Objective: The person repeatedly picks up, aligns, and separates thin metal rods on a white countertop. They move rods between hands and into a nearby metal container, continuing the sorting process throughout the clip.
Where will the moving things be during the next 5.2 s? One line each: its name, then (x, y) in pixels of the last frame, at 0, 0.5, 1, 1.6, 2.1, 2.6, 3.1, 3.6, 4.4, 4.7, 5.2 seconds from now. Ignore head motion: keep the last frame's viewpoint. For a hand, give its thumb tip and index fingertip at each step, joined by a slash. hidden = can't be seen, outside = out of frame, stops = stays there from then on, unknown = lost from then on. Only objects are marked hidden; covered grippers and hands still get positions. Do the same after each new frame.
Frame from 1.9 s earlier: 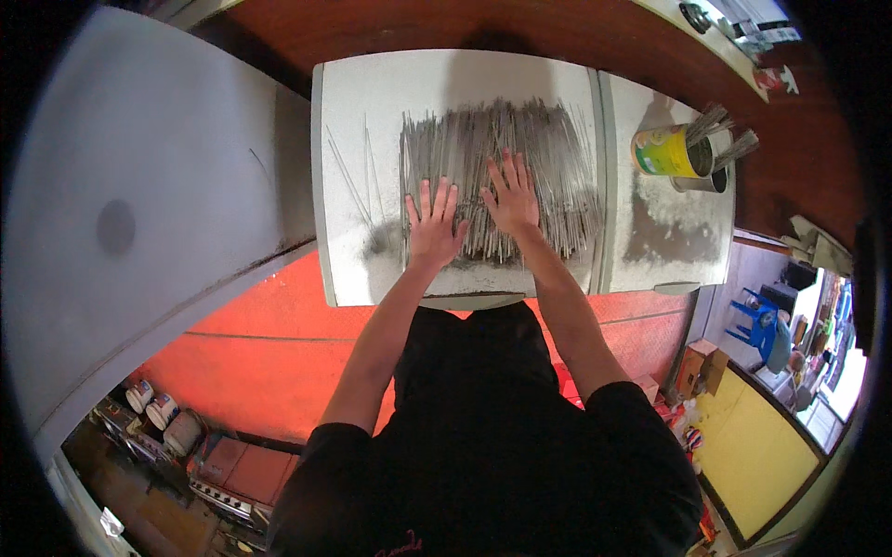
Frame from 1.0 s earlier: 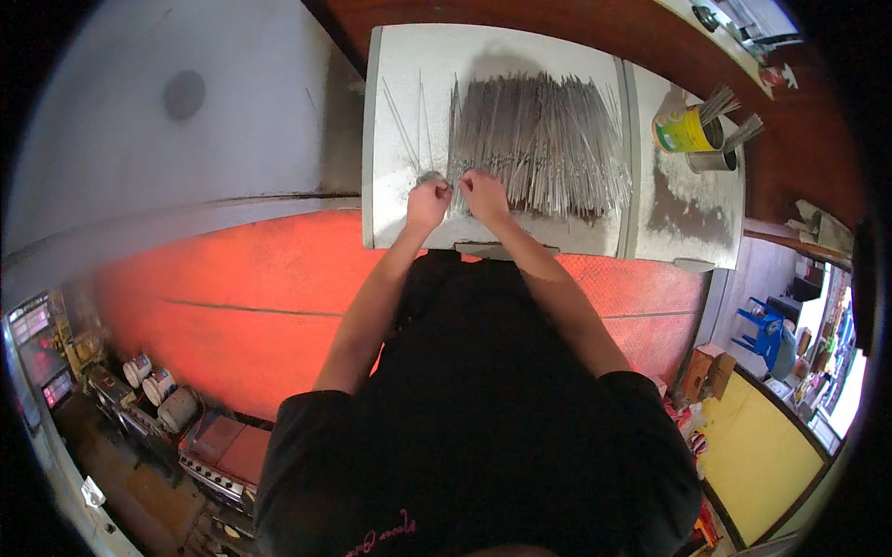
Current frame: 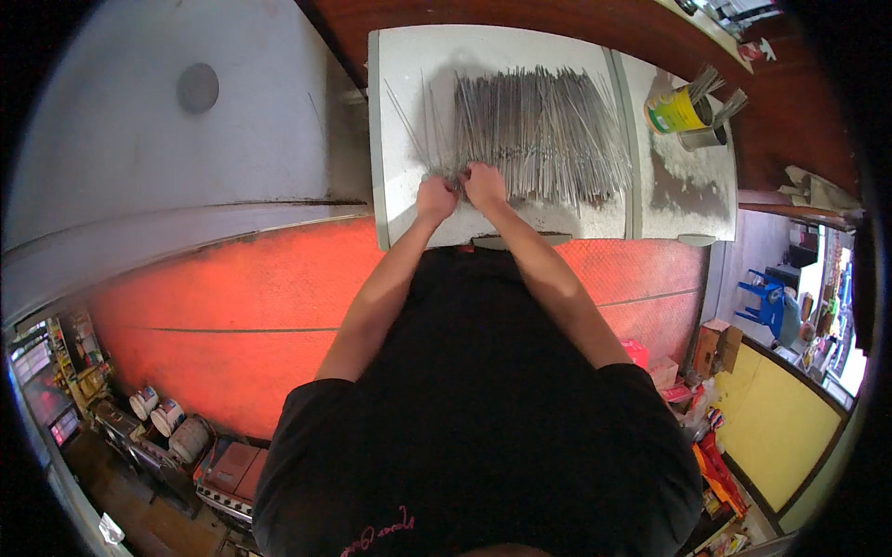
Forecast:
small bundle of thin metal rods: hidden hidden (451, 147) (445, 145) (442, 145) (443, 141) (447, 146) (435, 148) (423, 164) (413, 164) (435, 140)
left hand: (455, 192)/(448, 191) (451, 191)/(449, 192) (445, 185)/(449, 191) (447, 187)/(446, 185) (447, 187)/(448, 193) (445, 179)/(446, 184) (445, 175)/(448, 187) (434, 179)/(441, 191) (428, 205)/(429, 223) (421, 205)/(429, 215) (444, 173)/(449, 182)
right hand: (462, 176)/(469, 174) (458, 175)/(468, 175) (455, 173)/(463, 173) (463, 175)/(470, 174) (462, 168)/(471, 170) (457, 173)/(468, 171) (469, 186)/(475, 185) (478, 184)/(488, 181) (475, 174)/(485, 173) stops

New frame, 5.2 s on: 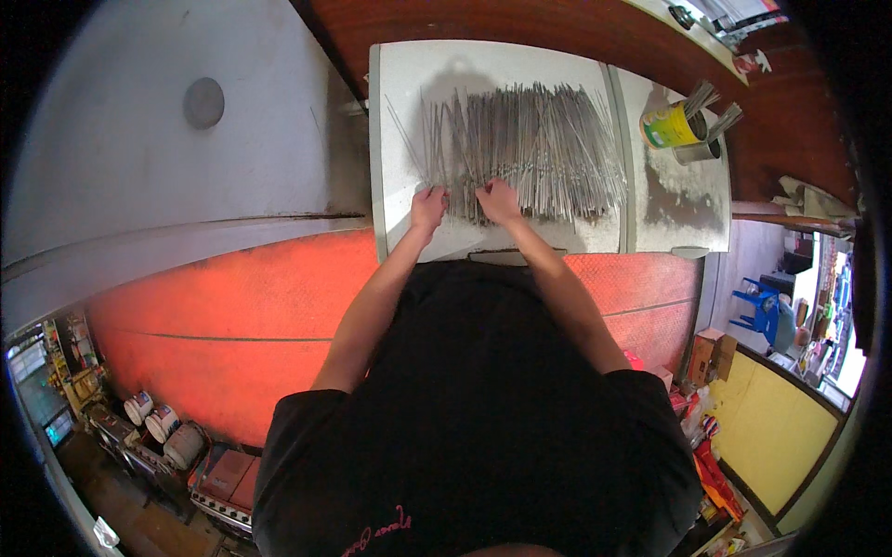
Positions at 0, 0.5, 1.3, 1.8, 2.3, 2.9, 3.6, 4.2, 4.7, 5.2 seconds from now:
small bundle of thin metal rods: (433, 156) (441, 157) (450, 150) (465, 150) (392, 152) (405, 159) (428, 151) stops
left hand: (442, 188)/(447, 197) (449, 190)/(449, 200) (461, 180)/(457, 193) (475, 177)/(475, 186) (407, 181)/(410, 194) (411, 197)/(414, 219) (437, 188)/(437, 205) (440, 184)/(435, 201) stops
right hand: (478, 190)/(487, 190) (480, 189)/(490, 187) (486, 193)/(496, 195) (477, 192)/(482, 200) (449, 189)/(457, 191) (463, 205)/(470, 203) (453, 217)/(455, 214) (473, 200)/(480, 198) stops

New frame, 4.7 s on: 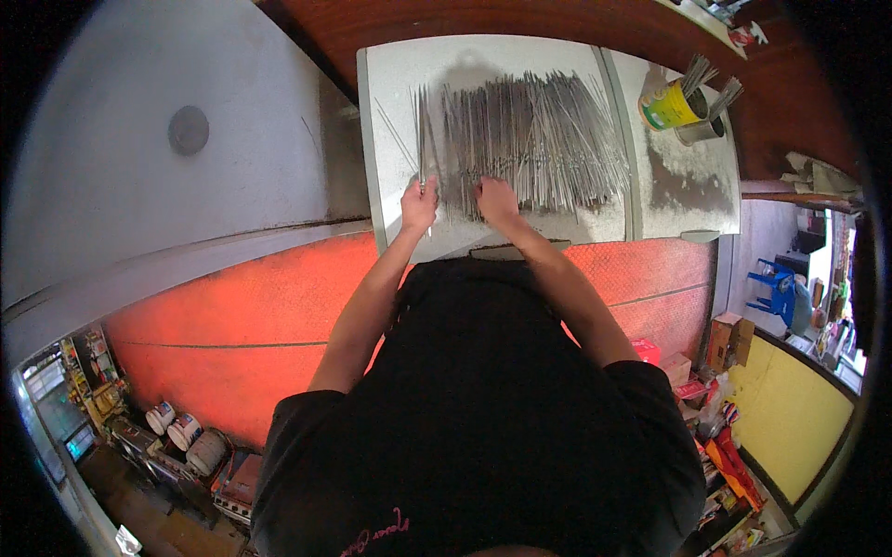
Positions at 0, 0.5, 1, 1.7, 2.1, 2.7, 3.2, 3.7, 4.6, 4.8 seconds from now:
small bundle of thin metal rods: (422, 146) (425, 149) (457, 148) (402, 144) (399, 152) (414, 153) (416, 153) (424, 149) (413, 152) (414, 153)
left hand: (434, 177)/(434, 194) (435, 179)/(432, 199) (469, 176)/(466, 189) (412, 179)/(413, 194) (407, 189)/(412, 205) (426, 183)/(427, 199) (428, 183)/(428, 197) (439, 179)/(437, 195) (429, 183)/(430, 189) (428, 184)/(429, 191)
right hand: (476, 188)/(482, 187) (470, 191)/(482, 190) (472, 197)/(473, 202) (443, 203)/(449, 207) (467, 188)/(475, 184) (463, 190)/(464, 191) (461, 184)/(465, 184) (457, 188)/(470, 184) (458, 187)/(466, 187) (464, 181)/(472, 182)

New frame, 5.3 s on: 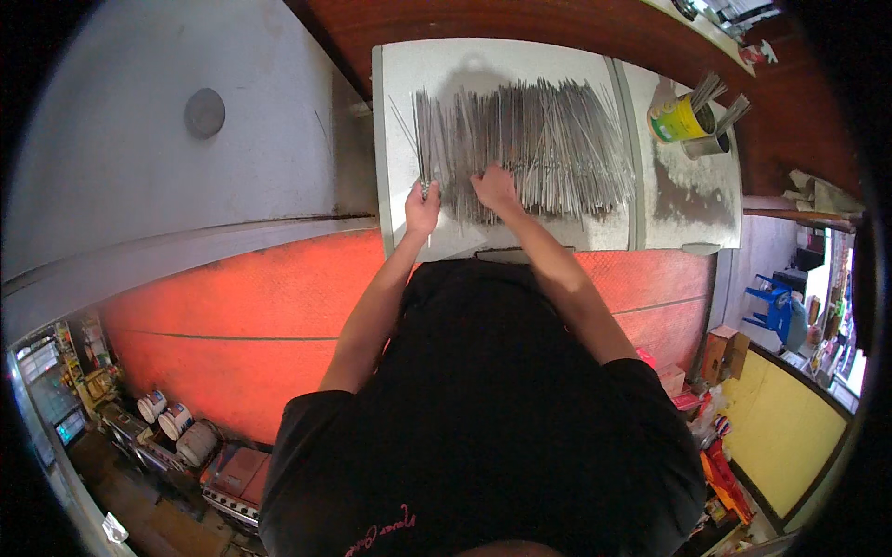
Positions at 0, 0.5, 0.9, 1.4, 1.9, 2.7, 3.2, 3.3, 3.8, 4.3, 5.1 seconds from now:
small bundle of thin metal rods: (424, 150) (427, 147) (434, 151) (442, 143) (430, 172) (462, 155) (433, 154) (432, 156) (448, 151) (436, 150) (441, 149)
left hand: (436, 183)/(437, 190) (438, 180)/(439, 191) (433, 193)/(433, 178) (433, 173)/(440, 182) (443, 214)/(437, 230) (474, 186)/(470, 200) (441, 192)/(442, 203) (440, 195)/(440, 206) (463, 188)/(460, 199) (450, 188)/(449, 199) (452, 186)/(450, 197)
right hand: (476, 174)/(490, 174) (475, 181)/(481, 176) (468, 184)/(470, 184) (447, 206)/(448, 202) (486, 191)/(491, 191) (473, 208)/(475, 213) (487, 197)/(490, 200) (487, 199)/(491, 200) (478, 203)/(483, 201) (495, 216)/(500, 214) (497, 219)/(493, 217)

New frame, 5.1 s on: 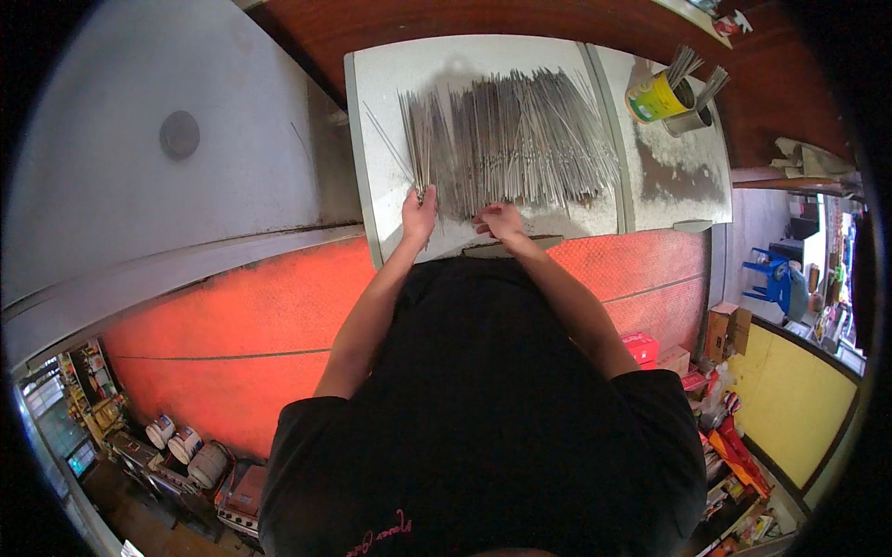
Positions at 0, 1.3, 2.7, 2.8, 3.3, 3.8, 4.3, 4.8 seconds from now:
small bundle of thin metal rods: (418, 150) (417, 152) (421, 151) (424, 152) (427, 154) (443, 155) (424, 153) (437, 156)
left hand: (433, 186)/(432, 197) (432, 187)/(434, 198) (441, 187)/(437, 203) (442, 189)/(434, 205) (444, 192)/(439, 203) (452, 191)/(444, 206) (436, 190)/(436, 204) (453, 192)/(446, 208)
right hand: (482, 215)/(478, 214) (487, 209)/(491, 220) (474, 214)/(485, 216) (473, 214)/(482, 216) (476, 221)/(486, 219) (452, 236)/(453, 236) (477, 210)/(484, 213) (448, 230)/(450, 227)

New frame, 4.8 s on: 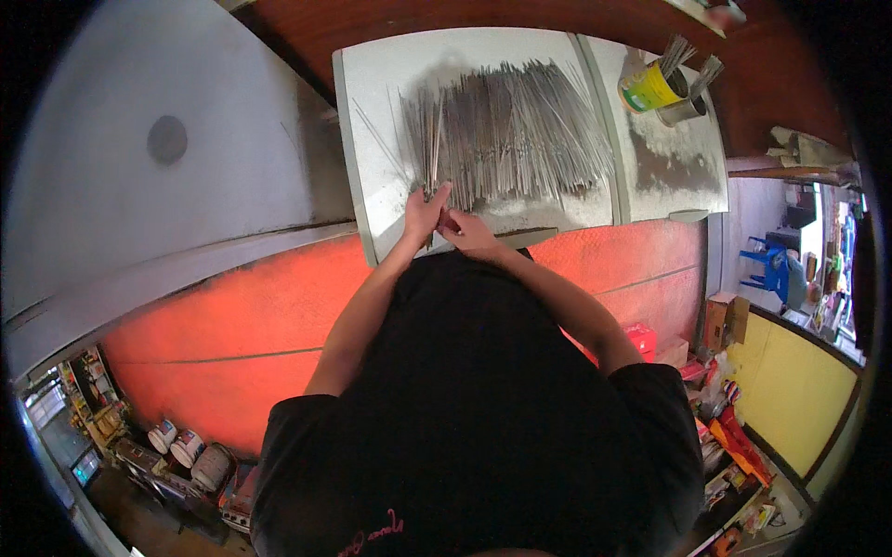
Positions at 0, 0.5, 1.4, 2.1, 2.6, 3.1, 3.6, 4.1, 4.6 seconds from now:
small bundle of thin metal rods: (429, 150) (415, 148) (415, 150) (424, 148) (428, 147) (440, 139) (410, 158) (407, 168) (445, 143)
left hand: (446, 186)/(440, 203) (431, 183)/(428, 197) (432, 186)/(430, 196) (438, 184)/(435, 193) (441, 182)/(437, 195) (452, 173)/(448, 189) (430, 201)/(427, 214) (421, 214)/(413, 229) (464, 180)/(460, 189)
right hand: (442, 225)/(444, 222) (466, 206)/(476, 207) (479, 194)/(489, 192) (491, 191)/(492, 196) (515, 193)/(511, 199) (469, 215)/(470, 221) (479, 182)/(484, 185) (480, 181)/(490, 183) (470, 195)/(471, 199)

